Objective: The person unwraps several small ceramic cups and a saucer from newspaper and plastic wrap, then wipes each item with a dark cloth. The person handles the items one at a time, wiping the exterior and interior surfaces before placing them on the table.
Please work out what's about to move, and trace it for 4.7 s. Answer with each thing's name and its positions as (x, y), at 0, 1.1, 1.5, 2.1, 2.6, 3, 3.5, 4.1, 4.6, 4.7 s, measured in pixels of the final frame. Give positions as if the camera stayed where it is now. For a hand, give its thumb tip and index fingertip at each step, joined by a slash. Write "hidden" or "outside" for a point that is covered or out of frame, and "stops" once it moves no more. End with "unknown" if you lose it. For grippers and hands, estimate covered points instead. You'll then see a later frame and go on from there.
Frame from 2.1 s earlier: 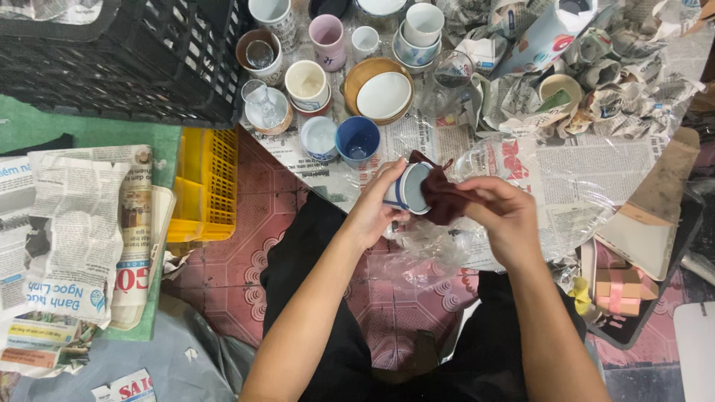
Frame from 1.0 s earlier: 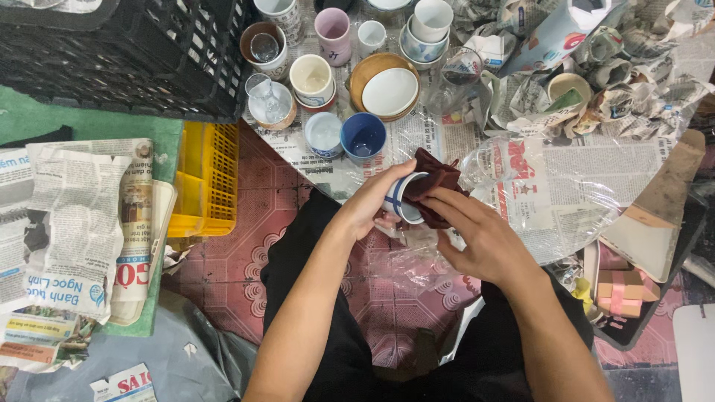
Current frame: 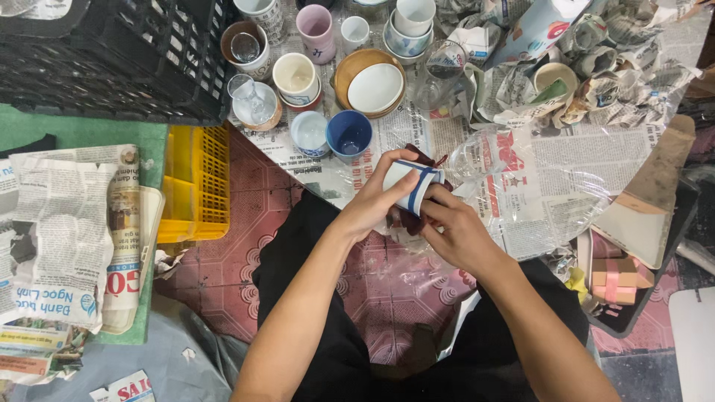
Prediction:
white cup with blue stripes: (411, 186) (413, 186) (411, 185) (408, 195) (407, 189) (421, 176) stops
left hand: (413, 171)/(417, 156) (400, 192)/(415, 153) (385, 149)/(424, 161) (393, 159)/(423, 172) (383, 157)/(417, 166) (397, 158)/(422, 161) (409, 182)/(413, 153) (398, 171)/(413, 159) (393, 165)/(413, 166) (393, 163)/(414, 182)
right hand: (420, 225)/(411, 206) (427, 223)/(418, 204) (426, 228)/(416, 206) (418, 231)/(415, 212) (416, 226)/(408, 205) (425, 207)/(424, 190) (433, 204)/(429, 190) (429, 214)/(424, 195) (433, 206)/(429, 196) (433, 207)/(429, 197)

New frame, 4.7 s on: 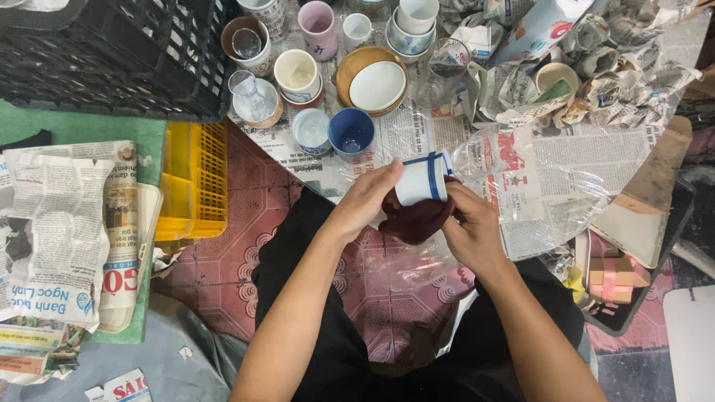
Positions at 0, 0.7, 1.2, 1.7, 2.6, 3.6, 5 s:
white cup with blue stripes: (422, 179) (431, 175) (424, 176) (423, 185) (422, 185) (426, 206) (423, 192)
dark maroon cloth: (418, 219) (426, 214) (425, 217) (444, 219) (455, 201) (453, 202) (434, 210)
left hand: (396, 163)/(416, 182) (423, 207)/(420, 156) (419, 199)/(420, 160) (412, 218)/(426, 174) (397, 199)/(404, 159) (421, 231)/(432, 176) (420, 204)/(432, 210)
right hand: (435, 207)/(432, 197) (439, 202)/(434, 191) (439, 203)/(430, 201) (465, 201)/(441, 199) (449, 194)/(451, 163) (456, 175)/(435, 171) (435, 208)/(438, 181)

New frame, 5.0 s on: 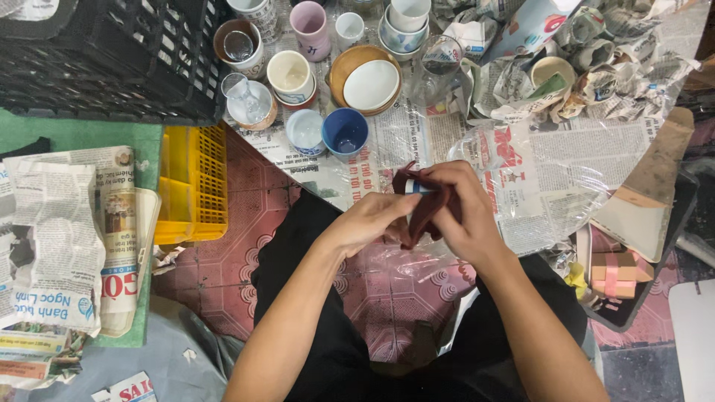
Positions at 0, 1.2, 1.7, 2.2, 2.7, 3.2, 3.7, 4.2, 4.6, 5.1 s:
white cup with blue stripes: (418, 190) (400, 181) (406, 179) (417, 172) (410, 127) (404, 129) (399, 131) (393, 133) stops
dark maroon cloth: (428, 208) (436, 168) (429, 186) (438, 183) (495, 199) (555, 203) (532, 202) (466, 197) (457, 208) (455, 205)
small clear glass: (471, 150) (471, 150) (471, 150) (471, 150) (471, 150) (471, 150) (471, 150) (471, 150) (471, 150) (510, 150)
left hand: (414, 202)/(427, 208) (382, 158)/(415, 168) (385, 165)/(412, 168) (405, 178)/(411, 167) (415, 152)/(408, 92) (395, 140)/(401, 107) (388, 133)/(393, 110) (429, 179)/(422, 154) (447, 253)/(452, 194) (445, 244)/(443, 212)
right hand: (430, 206)/(432, 179) (433, 201)/(429, 166) (426, 196)/(437, 155) (436, 187)/(440, 157) (548, 191)/(522, 188) (641, 201)/(597, 190) (554, 200)/(547, 186) (421, 207)/(423, 182) (510, 163)/(539, 135) (489, 166)/(535, 141)

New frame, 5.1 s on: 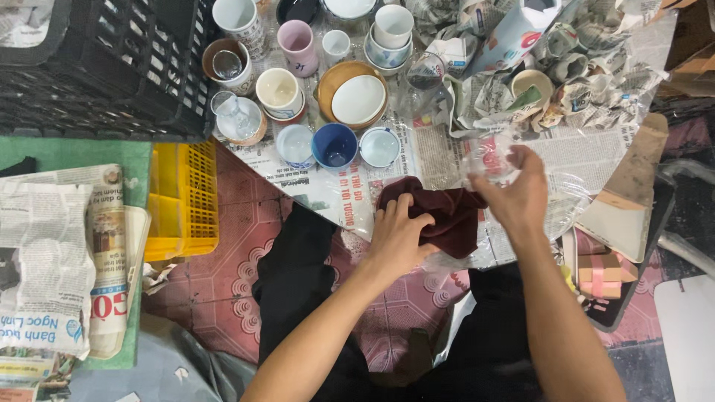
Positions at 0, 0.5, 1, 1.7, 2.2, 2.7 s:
dark maroon cloth: (441, 216) (441, 216) (440, 216) (442, 219) (422, 235) (422, 235)
small clear glass: (492, 161) (549, 152) (545, 150) (538, 146) stops
newspaper-wrapped item: (479, 103) (479, 103) (479, 103) (473, 104) (434, 166) (388, 208)
crumpled newspaper bundle: (517, 111) (517, 111) hidden hidden (471, 113) (470, 112)
left hand: (434, 253)/(431, 222) (443, 253)/(429, 226) (440, 244)/(427, 215) (437, 227)/(426, 206) (376, 167)/(403, 167) (363, 179)/(395, 191)
right hand: (474, 176)/(516, 151) (518, 160)/(575, 137) (475, 135)/(479, 115) (478, 136)/(476, 128) (440, 198)/(439, 188) (384, 263)/(392, 230)

